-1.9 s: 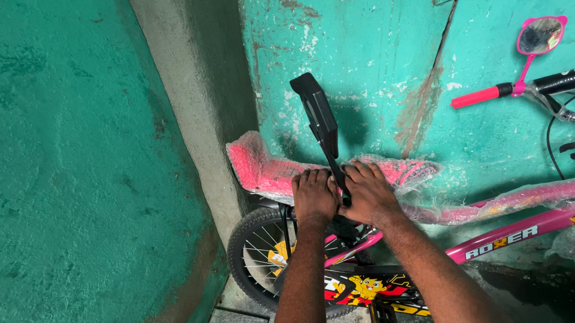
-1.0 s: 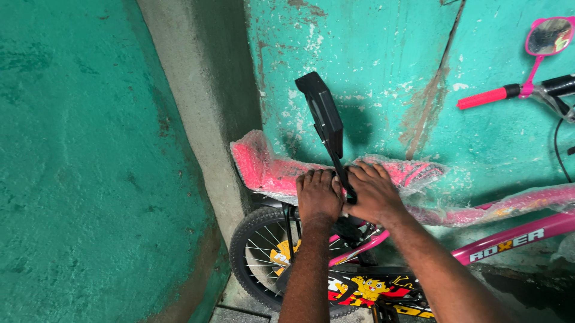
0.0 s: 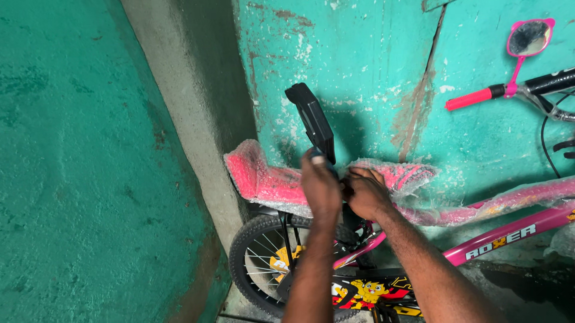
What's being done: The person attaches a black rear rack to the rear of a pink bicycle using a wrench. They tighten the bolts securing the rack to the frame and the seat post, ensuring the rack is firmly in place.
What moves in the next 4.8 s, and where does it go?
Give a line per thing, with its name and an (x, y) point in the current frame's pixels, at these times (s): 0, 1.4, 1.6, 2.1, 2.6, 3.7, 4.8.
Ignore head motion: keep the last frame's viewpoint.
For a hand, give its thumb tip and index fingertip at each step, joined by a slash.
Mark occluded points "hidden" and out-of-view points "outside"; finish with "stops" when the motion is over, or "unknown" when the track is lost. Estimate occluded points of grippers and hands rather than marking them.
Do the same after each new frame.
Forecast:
dark blue cloth: (322, 158) (345, 178) (349, 188) (350, 213) (337, 185) (337, 179) (337, 177)
left hand: (318, 161)/(315, 151) (347, 184)/(336, 165) (345, 197)/(341, 176) (348, 200)/(349, 197) (327, 179)/(325, 188) (340, 182)/(332, 191) (341, 181)/(332, 184)
right hand: (343, 193)/(342, 184) (349, 194)/(345, 187) (354, 198)/(345, 190) (357, 198)/(342, 184) (350, 189)/(346, 178) (351, 193)/(350, 172) (352, 192)/(346, 169)

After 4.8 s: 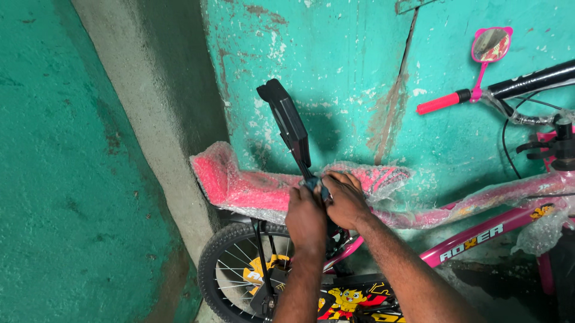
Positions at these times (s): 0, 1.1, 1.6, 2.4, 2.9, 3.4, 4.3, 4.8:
dark blue cloth: (314, 186) (313, 199) (316, 206) (286, 202) (313, 204) (309, 200) (301, 191) (265, 150)
left hand: (317, 190)/(308, 194) (316, 207)/(307, 204) (314, 228)/(307, 208) (295, 215)/(283, 201) (333, 219)/(327, 202) (339, 235)/(340, 219) (303, 196)/(302, 186) (266, 160)/(262, 152)
right hand: (329, 201)/(323, 177) (330, 210)/(323, 187) (332, 212)/(320, 200) (324, 216)/(321, 201) (329, 199)/(320, 196) (353, 191)/(346, 174) (313, 194)/(311, 174) (284, 149)/(294, 142)

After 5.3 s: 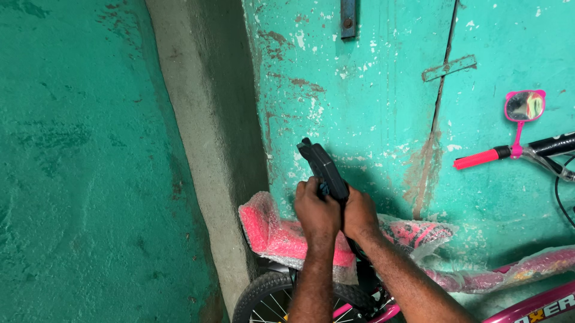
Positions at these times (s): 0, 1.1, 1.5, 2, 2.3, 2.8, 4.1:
dark blue cloth: (323, 189) (313, 141) (309, 148) (299, 154) (311, 173) (305, 161) (323, 201)
left hand: (321, 197)/(319, 179) (307, 143)/(308, 143) (307, 152)/(307, 139) (303, 162)/(301, 150) (315, 184)/(309, 171) (309, 163)/(313, 163) (327, 203)/(327, 196)
right hand: (332, 197)/(334, 182) (325, 203)/(332, 192) (326, 200)/(332, 189) (329, 200)/(335, 190) (334, 198)/(337, 186) (330, 201)/(338, 191) (344, 236)/(350, 232)

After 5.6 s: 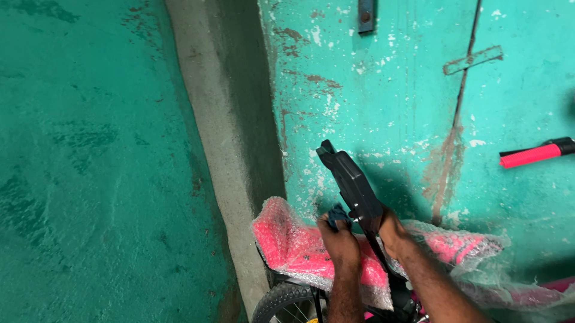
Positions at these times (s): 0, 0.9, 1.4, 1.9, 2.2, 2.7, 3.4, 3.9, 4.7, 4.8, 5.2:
dark blue cloth: (337, 216) (343, 214) (352, 221) (351, 221) (352, 223) (345, 221) (369, 161) hidden hidden hidden hidden
left hand: (340, 215)/(337, 210) (353, 212)/(343, 206) (356, 223)/(360, 214) (359, 221)/(357, 219) (362, 231)/(359, 219) (346, 219)/(345, 213) (371, 188)/(373, 172) (389, 219)/(380, 208) (368, 200)/(359, 163) (379, 211)/(371, 173) (390, 220)/(385, 182)
right hand: (372, 206)/(360, 207) (375, 211)/(362, 218) (380, 200)/(357, 212) (383, 201)/(358, 211) (379, 204)/(359, 216) (392, 205)/(370, 208) (383, 217)/(368, 234) (373, 235)/(367, 234) (372, 235)/(366, 242) (371, 239)/(366, 241) (371, 246)/(369, 235)

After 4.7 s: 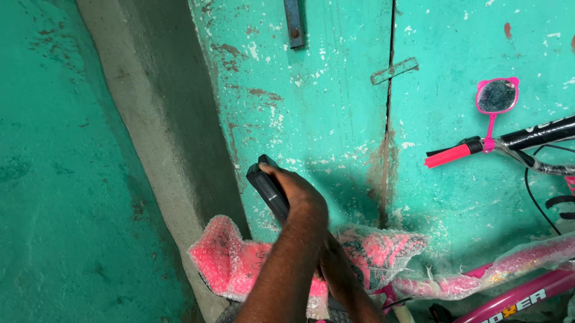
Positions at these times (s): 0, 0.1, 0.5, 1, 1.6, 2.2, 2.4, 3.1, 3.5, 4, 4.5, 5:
dark blue cloth: hidden hidden hidden hidden (323, 252) (330, 250) (308, 218) (284, 190) (289, 169) (292, 193) (260, 166) (294, 209)
left hand: (298, 209)/(289, 173) (310, 218)/(302, 182) (321, 226)/(317, 188) (339, 248)/(344, 203) (264, 214)/(281, 208) (282, 226)/(299, 218) (279, 235)/(290, 232) stops
right hand: (317, 240)/(313, 247) (316, 244)/(314, 246) (315, 251)/(316, 239) (318, 245)/(314, 235) (327, 249)/(320, 240) (338, 244)/(339, 238) (306, 214)/(301, 205) (287, 193)/(278, 181) (292, 176)/(290, 166) (291, 193)/(290, 192) (259, 173)/(263, 159) (289, 202)/(278, 203)

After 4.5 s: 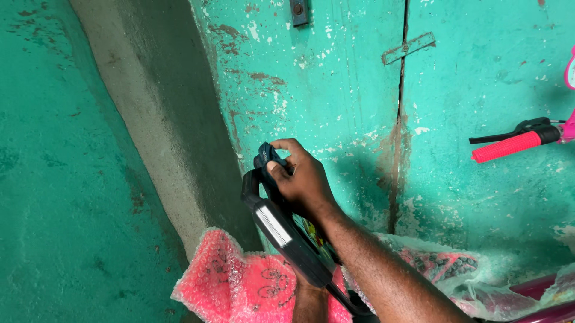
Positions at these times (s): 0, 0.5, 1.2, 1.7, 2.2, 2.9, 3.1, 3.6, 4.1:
dark blue cloth: (269, 160) (305, 207) (344, 273) (343, 268) (346, 267) (344, 296) (353, 254) (339, 241) (355, 235)
left hand: (291, 233)/(306, 226) (290, 233)/(305, 226) (286, 231)/(310, 219) (298, 226)/(315, 218) (304, 224)/(316, 218) (297, 222)/(312, 214) (294, 222)/(312, 216) (294, 223)/(320, 216) (294, 222)/(315, 214)
right hand: (268, 168)/(272, 152) (300, 200)/(288, 201) (335, 246)/(337, 249) (339, 245)/(338, 239) (343, 263)/(348, 255) (357, 295)/(345, 276) (364, 262)/(355, 241) (343, 248)/(340, 249) (351, 243)/(350, 235)

